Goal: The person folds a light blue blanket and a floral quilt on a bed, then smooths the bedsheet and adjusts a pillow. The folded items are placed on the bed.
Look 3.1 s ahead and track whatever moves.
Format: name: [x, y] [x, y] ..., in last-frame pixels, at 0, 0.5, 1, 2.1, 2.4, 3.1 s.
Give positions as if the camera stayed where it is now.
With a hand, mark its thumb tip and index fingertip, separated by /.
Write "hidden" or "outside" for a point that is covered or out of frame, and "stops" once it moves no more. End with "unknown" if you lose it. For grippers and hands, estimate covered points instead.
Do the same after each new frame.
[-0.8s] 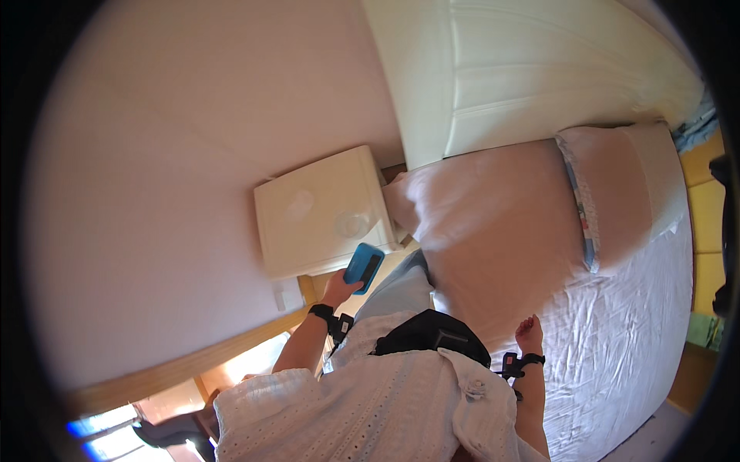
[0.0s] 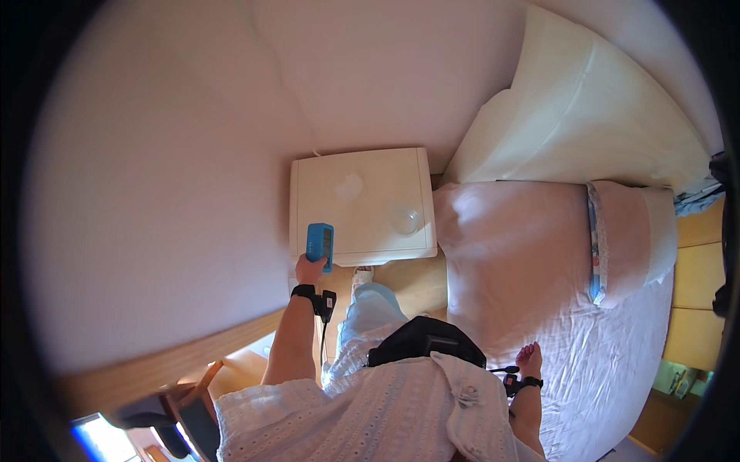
blue rectangular speaker: [320, 247] [315, 199] [325, 188] stops
white tissue: [349, 186] [349, 186] [349, 186] [367, 213] [360, 188] hidden
left hand: [326, 259]/[312, 257] [316, 212]/[304, 207] [326, 197]/[318, 187] [369, 226]/[366, 217] [363, 199]/[358, 194] [398, 195]/[407, 191]
right hand: [535, 341]/[534, 349] [515, 355]/[510, 364] [447, 282]/[441, 291] [520, 351]/[515, 357] [505, 353]/[499, 358] [481, 375]/[474, 380]

